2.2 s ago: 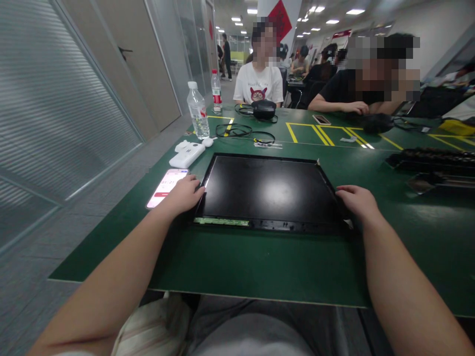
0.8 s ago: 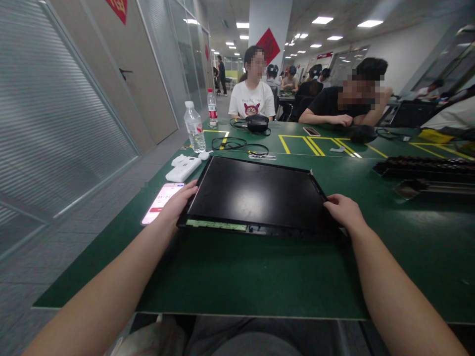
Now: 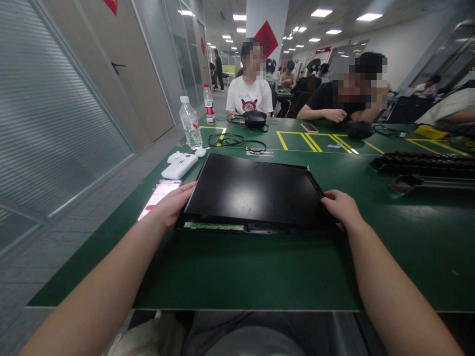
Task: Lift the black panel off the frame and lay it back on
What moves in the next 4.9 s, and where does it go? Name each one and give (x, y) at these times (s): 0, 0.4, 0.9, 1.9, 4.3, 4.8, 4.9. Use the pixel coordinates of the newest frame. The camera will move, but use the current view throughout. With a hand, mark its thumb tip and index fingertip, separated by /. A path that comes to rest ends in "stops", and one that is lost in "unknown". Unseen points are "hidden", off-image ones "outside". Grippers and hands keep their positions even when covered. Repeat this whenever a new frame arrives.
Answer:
black flat panel: (255, 190) (256, 189) (256, 188) (259, 173) hidden hidden hidden
left hand: (209, 187)/(206, 180) (200, 193)/(207, 182) (203, 185)/(207, 181) (188, 179)/(195, 160) (206, 204)/(208, 196) stops
right hand: (322, 199)/(320, 197) (324, 200)/(320, 197) (323, 201)/(320, 197) (339, 177)/(330, 172) unknown

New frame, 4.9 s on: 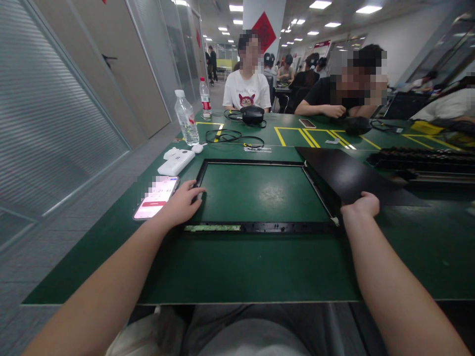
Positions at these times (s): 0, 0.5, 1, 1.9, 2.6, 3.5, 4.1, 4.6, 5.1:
black flat panel: hidden (351, 173) (345, 166) (274, 166) (248, 171) (246, 179) (249, 180) (251, 182) (252, 183)
left hand: (204, 200)/(206, 192) (203, 200)/(206, 193) (199, 194)/(202, 184) (178, 167)/(197, 167) (175, 173)/(181, 161) (186, 177)/(191, 160) (191, 181)/(195, 165) (196, 183)/(198, 169) (197, 185)/(199, 169)

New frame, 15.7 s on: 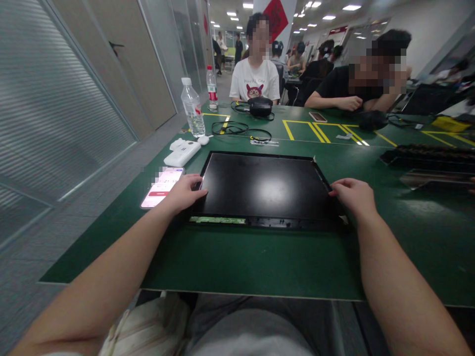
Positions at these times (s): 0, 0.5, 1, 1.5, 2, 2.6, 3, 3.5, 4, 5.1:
left hand: (208, 190)/(207, 184) (208, 191)/(207, 185) (211, 192)/(209, 177) (205, 210)/(207, 185) (203, 214)/(211, 186) (204, 212)/(214, 192) (205, 211)/(213, 190) (209, 192)/(209, 182) (200, 192)/(205, 186) (196, 192)/(201, 190)

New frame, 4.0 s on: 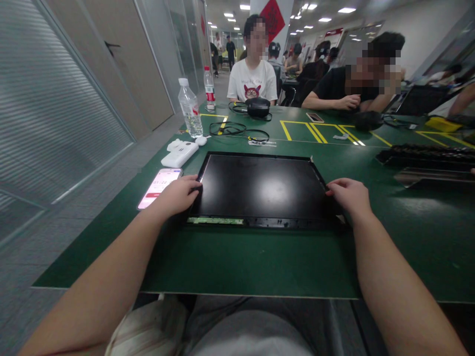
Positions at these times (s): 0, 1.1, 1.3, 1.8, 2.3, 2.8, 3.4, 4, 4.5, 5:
black flat panel: (261, 186) (261, 186) (261, 185) (259, 181) (258, 181) (258, 180) (258, 181) (259, 181) (260, 174) (275, 156)
left hand: (198, 193)/(203, 187) (194, 193)/(199, 191) (194, 189)/(200, 187) (199, 180)/(197, 175) (210, 176)/(201, 168) (204, 185)/(207, 176) unknown
right hand: (331, 186)/(327, 188) (325, 191)/(324, 190) (326, 191)/(325, 190) (326, 191)/(325, 191) (326, 191)/(325, 190) (326, 191)/(324, 190) (325, 191)/(324, 190) (325, 191)/(325, 185) (325, 183)/(321, 183) (368, 164)/(345, 157)

